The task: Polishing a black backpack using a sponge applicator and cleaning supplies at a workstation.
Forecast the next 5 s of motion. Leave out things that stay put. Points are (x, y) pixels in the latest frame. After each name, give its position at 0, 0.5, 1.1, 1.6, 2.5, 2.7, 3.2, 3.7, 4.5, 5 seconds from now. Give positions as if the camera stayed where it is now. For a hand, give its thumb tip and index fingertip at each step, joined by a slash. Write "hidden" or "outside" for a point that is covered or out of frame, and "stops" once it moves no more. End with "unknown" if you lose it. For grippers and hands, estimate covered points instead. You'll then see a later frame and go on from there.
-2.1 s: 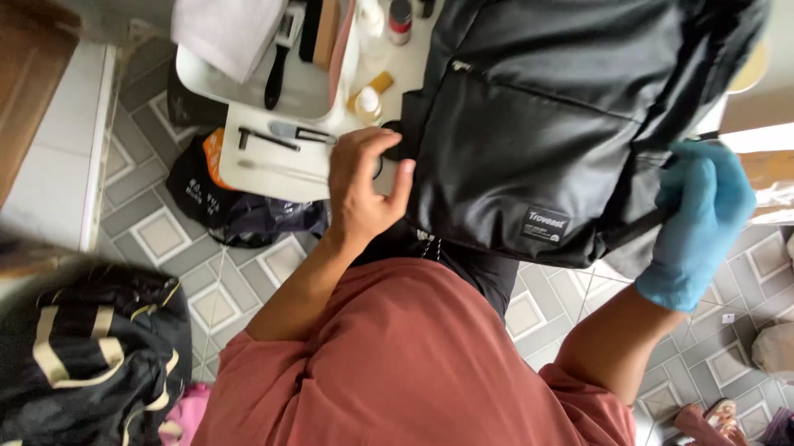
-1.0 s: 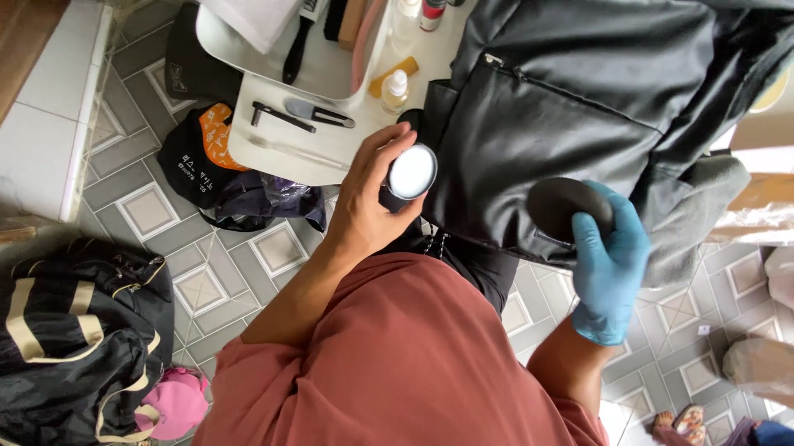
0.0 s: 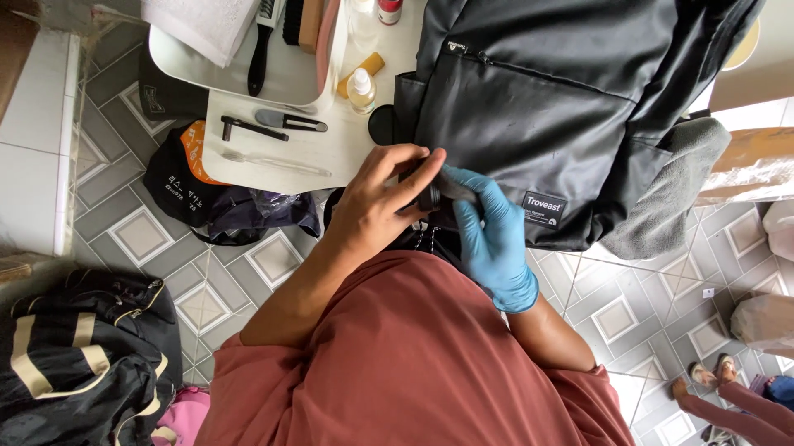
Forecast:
round black sponge applicator: (454, 187) (483, 191) (445, 192) (468, 182) (642, 153) (728, 91) (602, 84) (589, 75) (651, 55) (633, 36)
small black jar of white polish: (422, 190) (425, 182) (418, 187) (373, 174) (366, 158) stops
black Troveast backpack: (561, 77) (561, 77) (561, 77) (561, 77) (561, 77) (560, 87) (530, 83) (526, 81) (540, 78) (531, 77)
left hand: (433, 197)/(443, 151) (415, 191)/(455, 157) (444, 220)/(427, 135) (397, 191)/(377, 140) (526, 156)/(540, 136) (670, 24)/(707, 30) outside outside outside outside
right hand: (457, 194)/(443, 175) (500, 172)/(494, 155) (446, 203)/(436, 186) (493, 164)/(482, 151) (646, 162)/(660, 148) (724, 109)/(740, 101) (613, 115)/(598, 68) (602, 107)/(584, 58) (650, 85)/(663, 39) (627, 80)/(648, 13)

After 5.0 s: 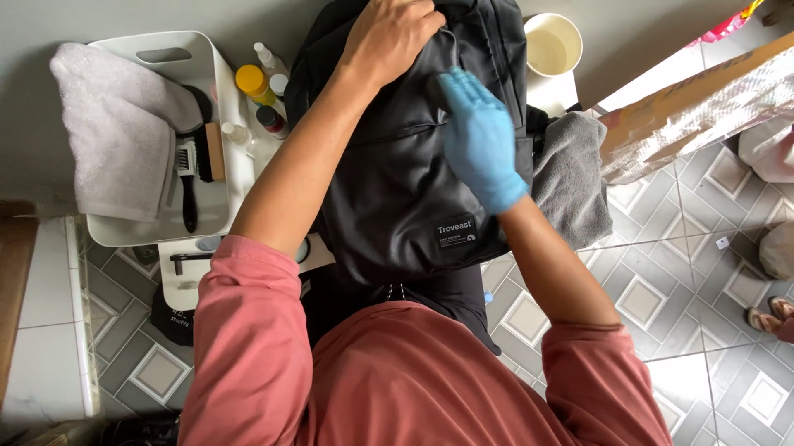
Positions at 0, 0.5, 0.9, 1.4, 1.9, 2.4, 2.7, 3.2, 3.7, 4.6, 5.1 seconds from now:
round black sponge applicator: (438, 92) (422, 119) (409, 142) (391, 172) (425, 200) (351, 243) (296, 257) (332, 258) (388, 228) (497, 191) (460, 117)
small black jar of white polish: (303, 250) (303, 250) (303, 250) (303, 250) (303, 250) (289, 254) (289, 279) (291, 274) (278, 255) (287, 253) (287, 253)
left hand: (406, 17)/(417, 39) (435, 26)/(431, 29) (432, 31)/(433, 28) (415, 87)/(427, 66) (340, 266)/(317, 243) (314, 262)/(262, 236) (324, 272)/(260, 238) (311, 268)/(270, 239) (302, 265)/(255, 237) (407, 154)/(394, 119) (405, 56)/(385, 29)
right hand: (452, 122)/(439, 73) (442, 86)/(425, 51) (443, 104)/(415, 78) (424, 185)/(391, 166) (438, 205)/(426, 168) (366, 248)/(347, 216) (312, 270)/(292, 249) (332, 255)/(315, 242) (405, 212)/(394, 196) (518, 197)/(518, 172) (469, 127)/(472, 92)

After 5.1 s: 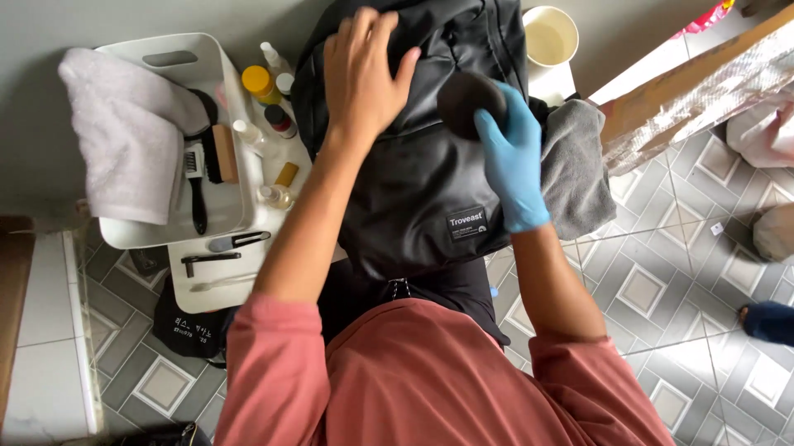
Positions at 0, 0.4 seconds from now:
round black sponge applicator: (470, 105) (382, 129)
left hand: (414, 49)/(394, 23) outside
right hand: (480, 114)/(481, 81) (405, 137)/(377, 115)

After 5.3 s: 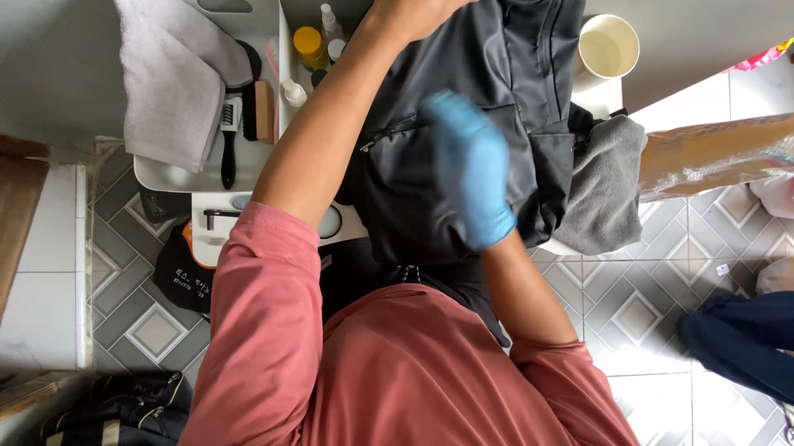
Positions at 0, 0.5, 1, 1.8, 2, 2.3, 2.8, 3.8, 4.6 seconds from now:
round black sponge applicator: hidden hidden (464, 198) (576, 199) (553, 198) (551, 209) (531, 184) hidden hidden
right hand: (436, 119)/(420, 100) (453, 137)/(436, 118) (488, 207)/(472, 188) (605, 201)/(616, 174) (577, 196)/(596, 176) (591, 189)/(589, 176) (532, 188)/(549, 158) (438, 140)/(410, 116) (440, 122)/(419, 105)

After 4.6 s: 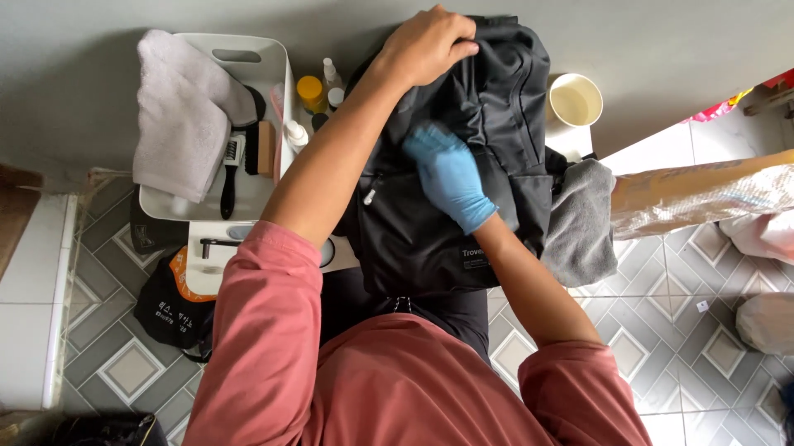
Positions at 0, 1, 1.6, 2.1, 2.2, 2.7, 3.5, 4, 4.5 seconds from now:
round black sponge applicator: hidden (487, 226) (419, 243) (392, 245) (373, 251) (367, 261) (403, 255) (368, 267) (418, 270)
small black jar of white polish: (326, 253) (326, 253) (326, 253) (337, 264) (344, 267) (354, 270) (351, 279) (347, 280) (320, 266)
left hand: (474, 45)/(447, 53) (369, 188)/(341, 146) (340, 266)/(287, 237) (350, 276)/(326, 238) (357, 276)/(333, 238) (370, 277)/(346, 237) (377, 295)/(348, 241) (377, 297)/(341, 236) (343, 284)/(323, 239)
right hand: (426, 155)/(407, 140) (501, 226)/(496, 201) (432, 233)/(435, 195) (393, 254)/(396, 235) (377, 257)/(375, 243) (373, 273)/(356, 247) (415, 249)/(406, 227) (375, 279)/(359, 261) (432, 247)/(417, 230)

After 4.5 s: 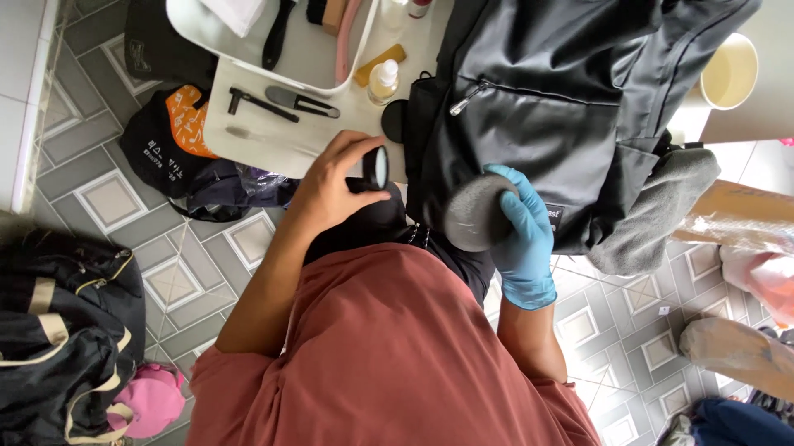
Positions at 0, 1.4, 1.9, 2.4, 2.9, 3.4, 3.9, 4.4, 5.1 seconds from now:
round black sponge applicator: (480, 212) hidden hidden hidden hidden (492, 66) (492, 72) hidden hidden
small black jar of white polish: (370, 170) (374, 148) stops
right hand: (509, 193)/(495, 166) (565, 22)/outside (563, 11)/outside (540, 18)/outside (521, 54)/(489, 24) (506, 80)/(480, 46) (511, 77)/(480, 53) (530, 46)/(513, 29) (536, 13)/outside

